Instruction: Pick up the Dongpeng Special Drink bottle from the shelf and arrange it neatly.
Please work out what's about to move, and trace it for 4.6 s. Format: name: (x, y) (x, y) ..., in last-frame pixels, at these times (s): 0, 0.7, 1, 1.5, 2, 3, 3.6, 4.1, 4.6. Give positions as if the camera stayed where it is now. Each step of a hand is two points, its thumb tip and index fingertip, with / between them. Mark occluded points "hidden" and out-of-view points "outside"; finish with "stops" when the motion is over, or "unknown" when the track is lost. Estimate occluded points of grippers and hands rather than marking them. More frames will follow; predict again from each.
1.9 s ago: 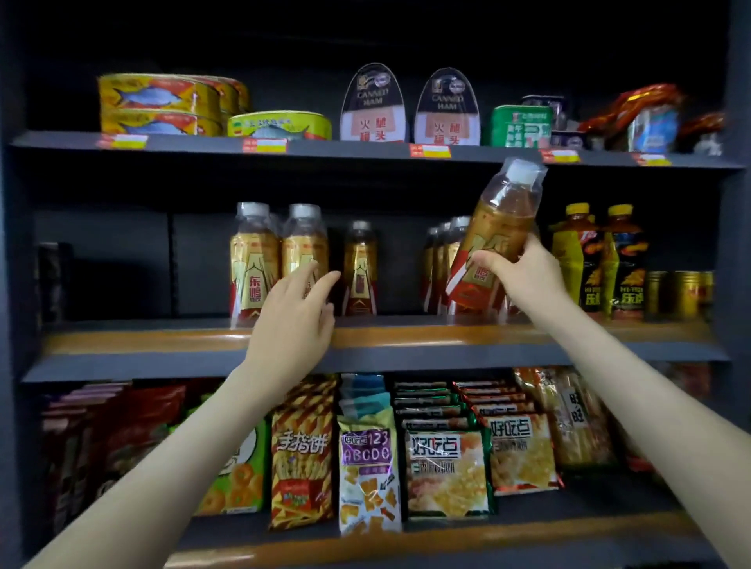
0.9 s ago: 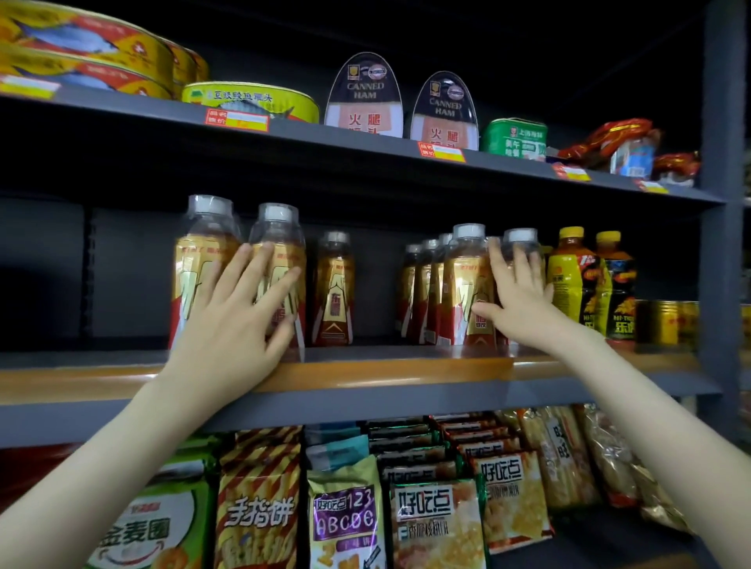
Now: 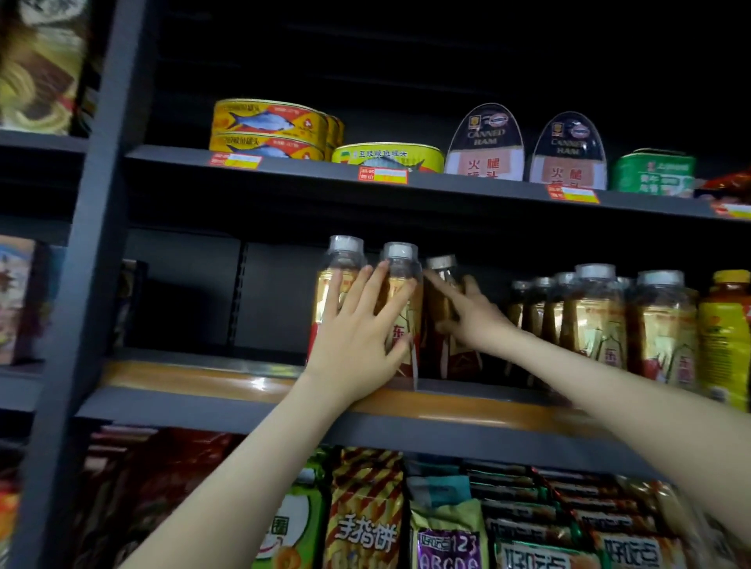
gold and red Dongpeng drink bottle: (449, 317) (620, 450) outside outside outside outside outside (519, 319) (479, 327)
left hand: (404, 329)/(405, 278) outside/(541, 356) outside outside outside outside (458, 551)/(452, 442) (398, 327)/(404, 273) (413, 328)/(415, 280)
right hand: (443, 320)/(425, 264) (591, 470)/(653, 324) outside outside outside outside (531, 567)/(669, 442) (485, 337)/(550, 246) (459, 361)/(475, 270)

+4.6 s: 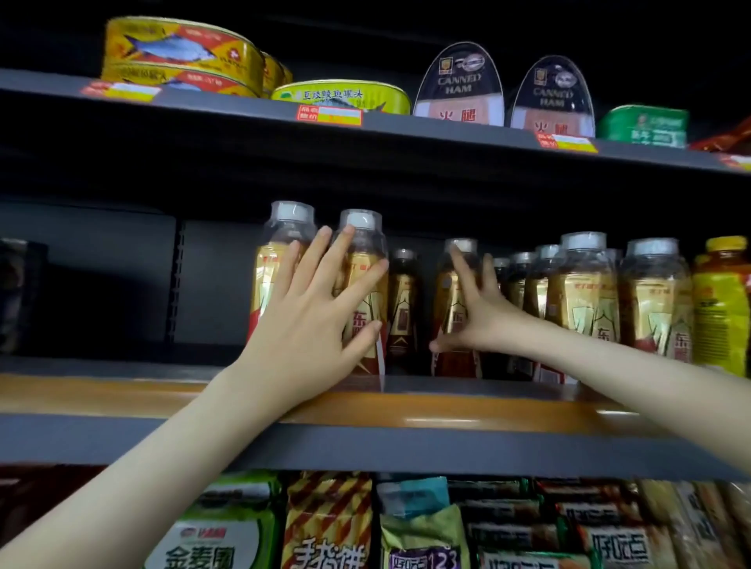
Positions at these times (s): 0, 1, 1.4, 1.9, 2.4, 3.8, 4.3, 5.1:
gold and red Dongpeng drink bottle: (402, 305) (402, 305) (400, 307) (414, 302) (515, 282) hidden hidden hidden
left hand: (378, 314)/(380, 256) (375, 313)/(377, 254) (374, 312)/(374, 255) (374, 317)/(378, 259) (466, 316)/(446, 247) unknown
right hand: (434, 349)/(449, 244) (458, 335)/(434, 268) (383, 301)/(387, 249) (414, 308)/(402, 246) (514, 322)/(470, 224) unknown

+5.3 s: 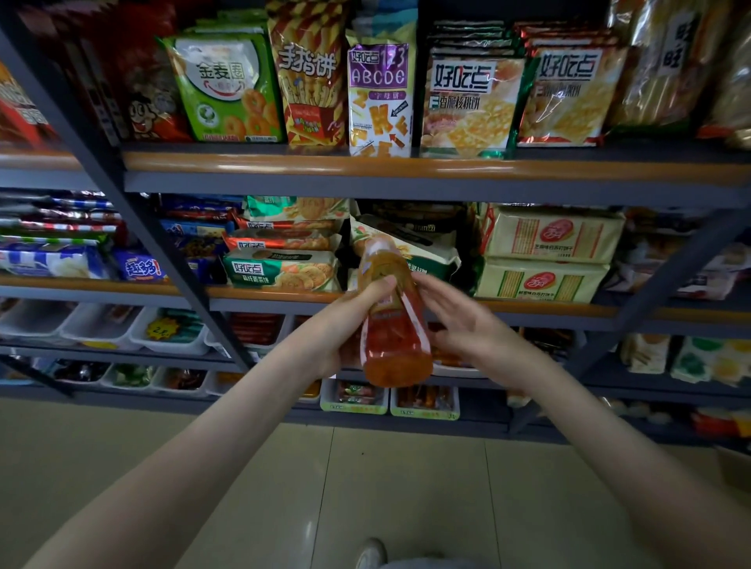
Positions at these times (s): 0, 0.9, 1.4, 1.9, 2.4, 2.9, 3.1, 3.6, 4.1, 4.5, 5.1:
gold and red Dongpeng drink bottle: (392, 317) (442, 202) hidden outside outside outside outside stops
gold and red Dongpeng drink bottle: outside outside outside outside outside outside outside outside hidden (399, 258) (397, 354)
left hand: (401, 278)/(395, 297) (446, 241)/(428, 120) outside outside outside outside outside outside unknown
right hand: (418, 335)/(411, 267) (441, 195)/(463, 145) unknown

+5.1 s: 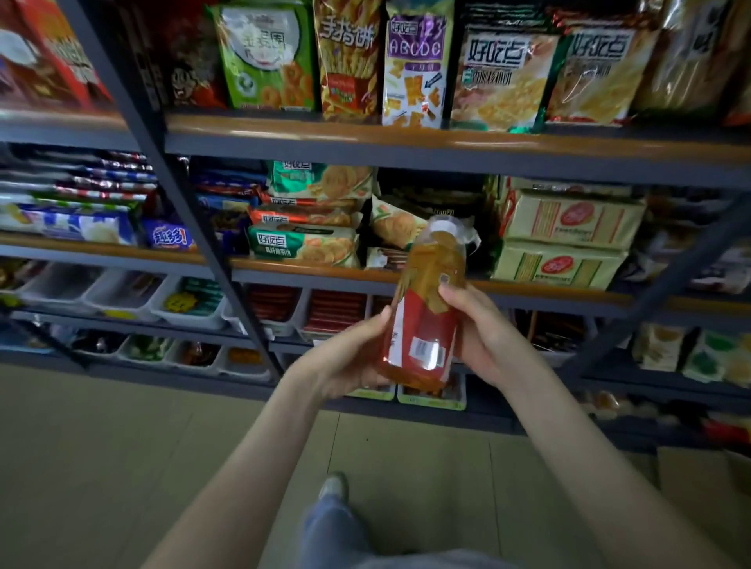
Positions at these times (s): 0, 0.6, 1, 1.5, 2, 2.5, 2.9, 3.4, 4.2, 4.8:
gold and red Dongpeng drink bottle: (425, 307) (405, 329) (389, 317) (372, 185) outside outside outside outside hidden hidden
amber Dongpeng drink bottle with red label: outside outside outside outside outside outside outside outside outside (418, 256)
left hand: (409, 319)/(426, 323) (405, 317)/(407, 336) (393, 312)/(387, 319) (387, 211)/(354, 171) outside outside outside outside outside (411, 224)/(402, 182)
right hand: (427, 290)/(418, 284) (391, 379)/(403, 296) (422, 333)/(410, 288) (371, 177)/(399, 141) outside outside outside outside unknown

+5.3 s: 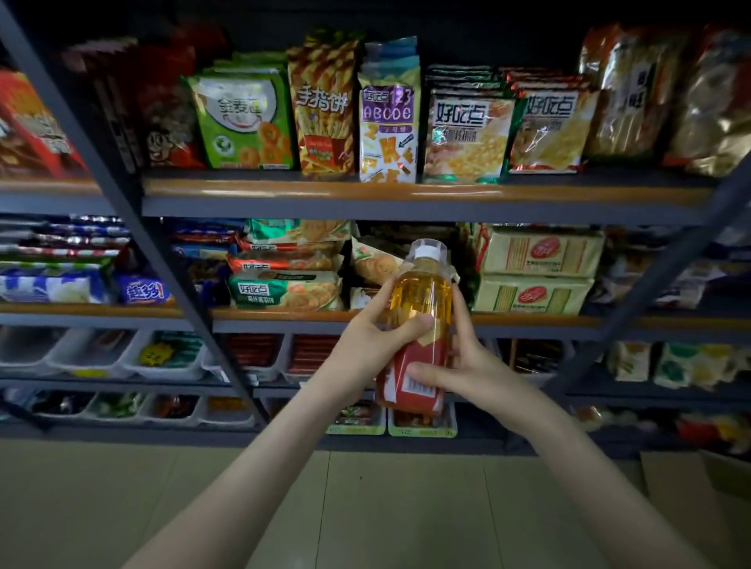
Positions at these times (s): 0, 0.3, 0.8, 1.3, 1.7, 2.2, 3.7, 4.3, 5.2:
amber Dongpeng drink bottle with red label: (419, 331) (539, 292) outside outside outside outside hidden hidden hidden
left hand: (433, 320)/(413, 269) (569, 273)/(570, 229) outside outside outside outside outside outside outside
right hand: (410, 367)/(452, 277) (522, 333)/(529, 287) outside outside outside outside outside outside outside

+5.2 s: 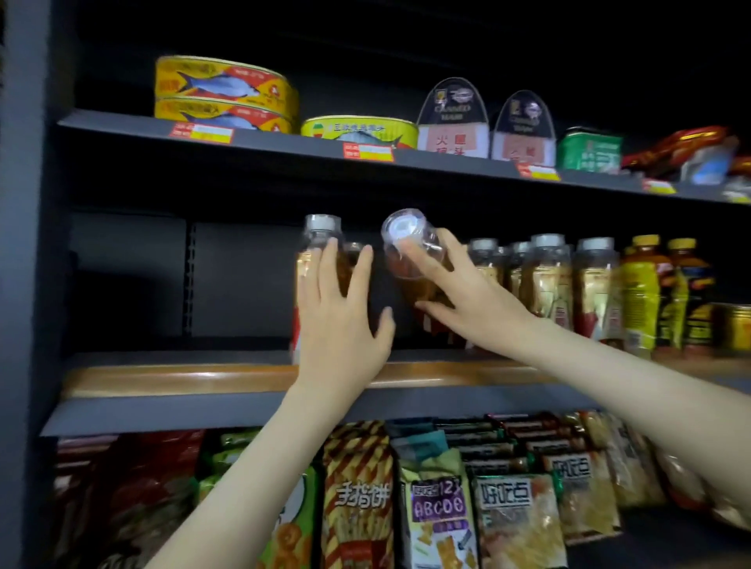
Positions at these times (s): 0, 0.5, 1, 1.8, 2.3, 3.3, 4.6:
gold and red Dongpeng drink bottle: (420, 272) (490, 424) outside outside outside outside (489, 293)
left hand: (385, 308)/(363, 251) (534, 443)/(488, 380) outside outside outside outside (350, 321)/(302, 233)
right hand: (418, 302)/(395, 232) (494, 480)/(538, 337) outside outside outside outside (485, 310)/(489, 230)

